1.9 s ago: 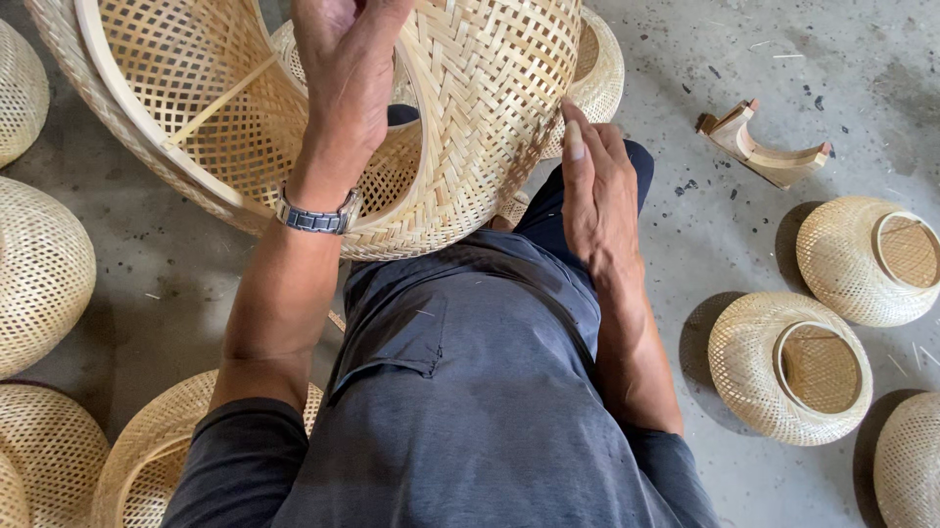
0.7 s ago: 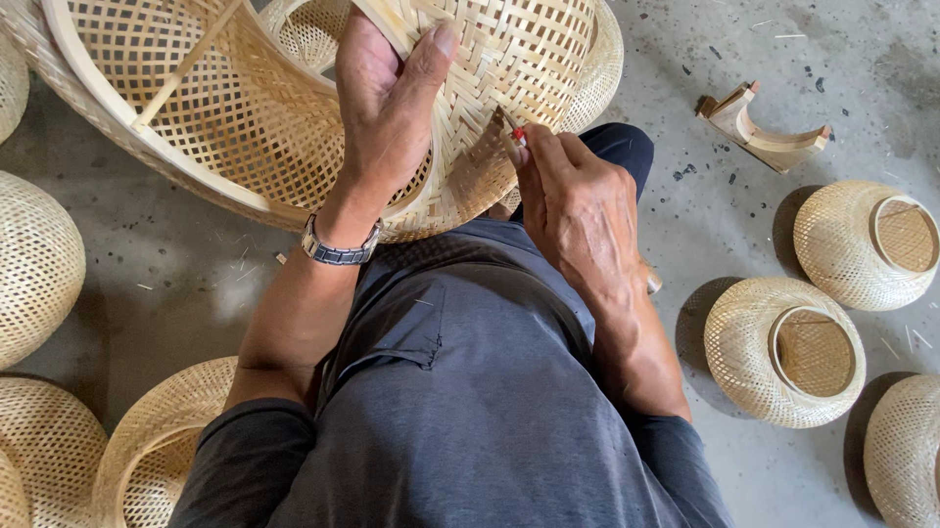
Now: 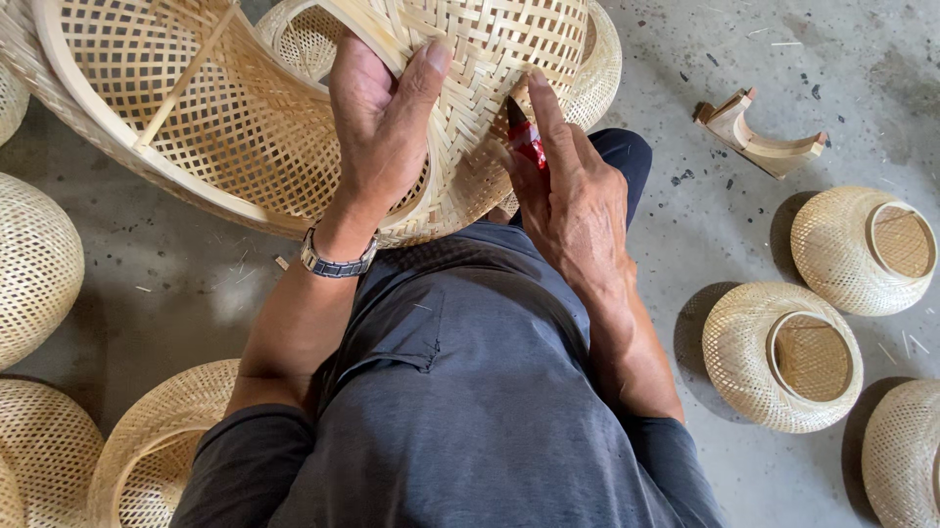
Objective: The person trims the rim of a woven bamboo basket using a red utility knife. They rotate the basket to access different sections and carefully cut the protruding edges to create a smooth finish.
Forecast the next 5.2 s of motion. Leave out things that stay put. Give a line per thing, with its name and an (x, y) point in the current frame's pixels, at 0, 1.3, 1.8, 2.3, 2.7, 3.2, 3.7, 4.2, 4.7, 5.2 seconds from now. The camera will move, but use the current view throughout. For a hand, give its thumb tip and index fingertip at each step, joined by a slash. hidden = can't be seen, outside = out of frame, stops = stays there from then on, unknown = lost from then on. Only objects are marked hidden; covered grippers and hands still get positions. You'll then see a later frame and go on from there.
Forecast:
large woven bamboo basket: (294, 95) (293, 92) (293, 93) (293, 92) (291, 92) (287, 89) (271, 91) (277, 96) (283, 103) (291, 108)
red utility knife: (526, 139) (535, 136) (530, 131) (525, 131) (545, 130) (568, 129) (589, 128) (495, 136) stops
left hand: (437, 58)/(428, 25) (432, 60)/(421, 26) (444, 65)/(432, 41) (441, 64)/(428, 30) (431, 60)/(422, 21) (436, 64)/(422, 27) (416, 49)/(398, 18) (429, 60)/(410, 29) (430, 69)/(411, 38) (436, 76)/(413, 44)
right hand: (503, 153)/(545, 74) (515, 146)/(561, 72) (514, 152)/(557, 59) (510, 154)/(549, 57) (497, 136)/(502, 78) (499, 136)/(511, 89) (574, 122)/(612, 73) (485, 154)/(527, 94) (488, 149)/(499, 134) (498, 150)/(505, 135)

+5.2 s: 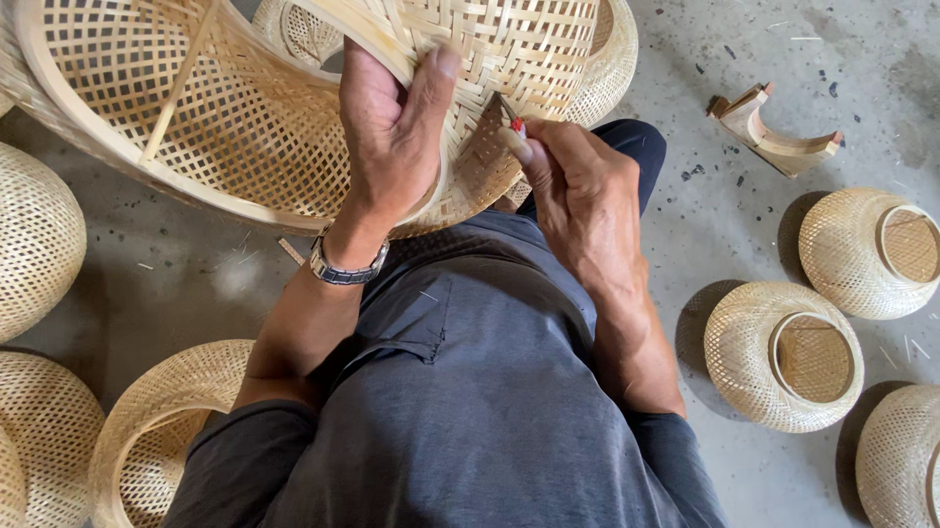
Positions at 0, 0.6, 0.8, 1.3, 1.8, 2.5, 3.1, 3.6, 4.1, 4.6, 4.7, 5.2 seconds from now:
large woven bamboo basket: (297, 91) (294, 84) (288, 86) (276, 98) (268, 92) (277, 85) (284, 82) (277, 83) (278, 86) (287, 82) stops
red utility knife: (517, 126) (523, 127) (522, 129) (537, 119) (552, 111) (513, 125) (524, 119) (513, 133) stops
left hand: (449, 61)/(426, 26) (471, 76)/(427, 18) (478, 78)/(450, 30) (487, 73)/(461, 41) (457, 65)/(436, 34) (458, 75)/(429, 37) (465, 79)/(436, 35) (464, 82)/(430, 39) (469, 95)/(437, 47) stops
right hand: (513, 141)/(521, 125) (508, 145)/(540, 98) (504, 142)/(547, 61) (498, 126)/(525, 67) (555, 117)/(574, 70) (507, 144)/(517, 115) (518, 136)/(528, 114) (501, 148)/(524, 116) (503, 148)/(522, 113) (520, 145)/(529, 120) (521, 147)/(530, 122) (515, 146)/(527, 113)

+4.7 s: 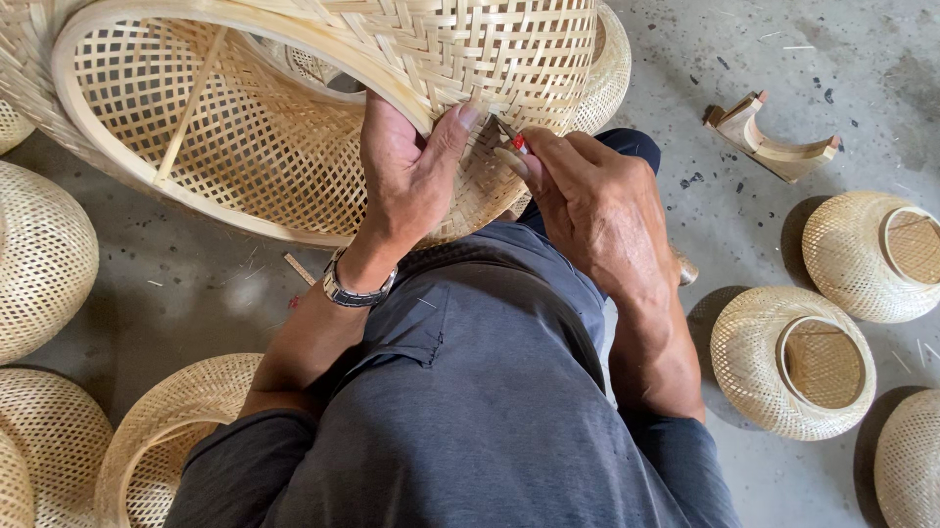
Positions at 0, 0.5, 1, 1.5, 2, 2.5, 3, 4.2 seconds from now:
large woven bamboo basket: (297, 103) (296, 101) (293, 99) (297, 96) (296, 100) (303, 102) (305, 100) (314, 94)
red utility knife: (519, 142) (512, 141) (520, 152) (507, 154) (502, 144) (513, 140) (505, 140) (539, 150)
left hand: (466, 113)/(436, 69) (461, 111)/(438, 70) (454, 104)/(427, 67) (456, 103)/(432, 68) (459, 110)/(433, 68) (462, 109)/(436, 68) (459, 90)/(441, 62) (483, 63)/(463, 23)
right hand: (517, 159)/(524, 136) (511, 158)/(521, 127) (505, 165)/(537, 99) (491, 173)/(540, 103) (489, 168)/(515, 141) (509, 158)/(520, 133) (499, 158)/(510, 135) (528, 163)/(549, 130)

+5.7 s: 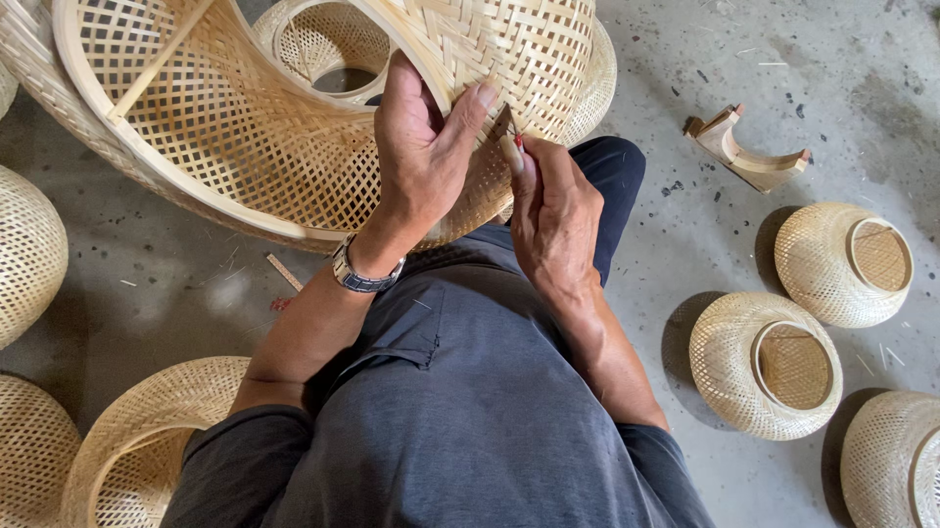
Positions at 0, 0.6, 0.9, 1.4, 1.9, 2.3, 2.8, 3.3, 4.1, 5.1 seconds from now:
large woven bamboo basket: (301, 100) (302, 96) (305, 95) (310, 95) (315, 96) (315, 95) (316, 95) (315, 97) (312, 94) (352, 103)
red utility knife: (519, 141) (516, 144) (515, 144) (526, 132) (531, 130) (534, 141) (531, 143) (526, 138) (523, 131) (550, 161)
left hand: (484, 90)/(461, 53) (462, 85)/(436, 39) (442, 70)/(449, 62) (472, 84)/(456, 48) (478, 85)/(456, 53) (474, 93)/(459, 60) (474, 95)/(461, 62) (470, 90)/(464, 68) (472, 84)/(460, 59) (433, 61)/(456, 19)
right hand: (511, 150)/(520, 140) (506, 162)/(523, 137) (505, 162)/(520, 137) (519, 149)/(530, 130) (523, 147)/(538, 119) (523, 153)/(537, 136) (522, 158)/(537, 132) (516, 155)/(529, 132) (516, 147)/(532, 134) (530, 177)/(559, 144)

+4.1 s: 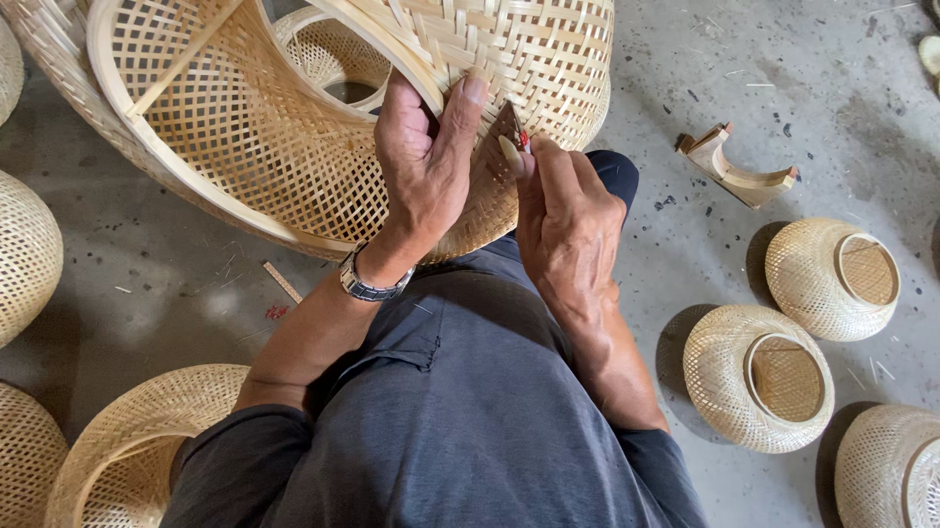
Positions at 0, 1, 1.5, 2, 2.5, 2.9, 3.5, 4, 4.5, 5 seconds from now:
large woven bamboo basket: (320, 103) (358, 113) (355, 120) (348, 114) (351, 114) (350, 111) (352, 113) (364, 114) stops
red utility knife: (523, 141) (547, 170) (534, 137) (529, 140) (559, 125) (610, 148) (668, 176) (549, 205) (537, 190) (540, 183)
left hand: (474, 95)/(462, 72) (437, 74)/(459, 34) (450, 84)/(471, 37) (448, 87)/(471, 42) (455, 91)/(479, 51) (447, 80)/(468, 38) (493, 98)/(482, 31) (509, 114)/(476, 33) (512, 120)/(477, 45) (513, 119)/(482, 47)
right hand: (516, 155)/(531, 144) (528, 185)/(556, 154) (535, 158)/(515, 83) (540, 156)/(501, 84) (540, 140)/(491, 108) (499, 210)/(464, 186) (660, 175)/(668, 171) (540, 218)/(553, 188) (528, 204)/(545, 187) (536, 198)/(547, 181)

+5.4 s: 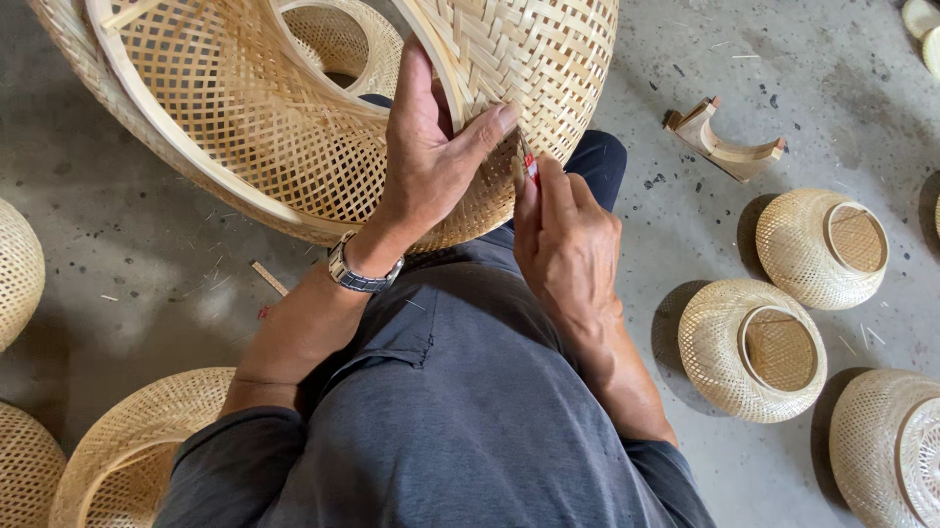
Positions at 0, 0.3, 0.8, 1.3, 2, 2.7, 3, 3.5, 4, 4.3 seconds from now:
red utility knife: (530, 166) (569, 176) (558, 175) (551, 178) (560, 203) (517, 143) (517, 147) (515, 152) (593, 160) (548, 164)
left hand: (507, 109)/(463, 24) (508, 111)/(460, 33) (503, 115)/(455, 34) (491, 110)/(461, 40) (487, 91)/(476, 53) (479, 92)/(469, 60) (486, 99)/(465, 50) (472, 94)/(466, 66) (463, 90)/(455, 72) (457, 89)/(451, 63)
right hand: (517, 182)/(536, 161) (518, 172)/(535, 137) (508, 170)/(527, 136) (511, 167)/(522, 142) (533, 173)/(547, 150) (513, 158)/(525, 132) (504, 152)/(523, 127) (496, 145)/(520, 123) (588, 171)/(587, 120) (544, 176)/(560, 134)

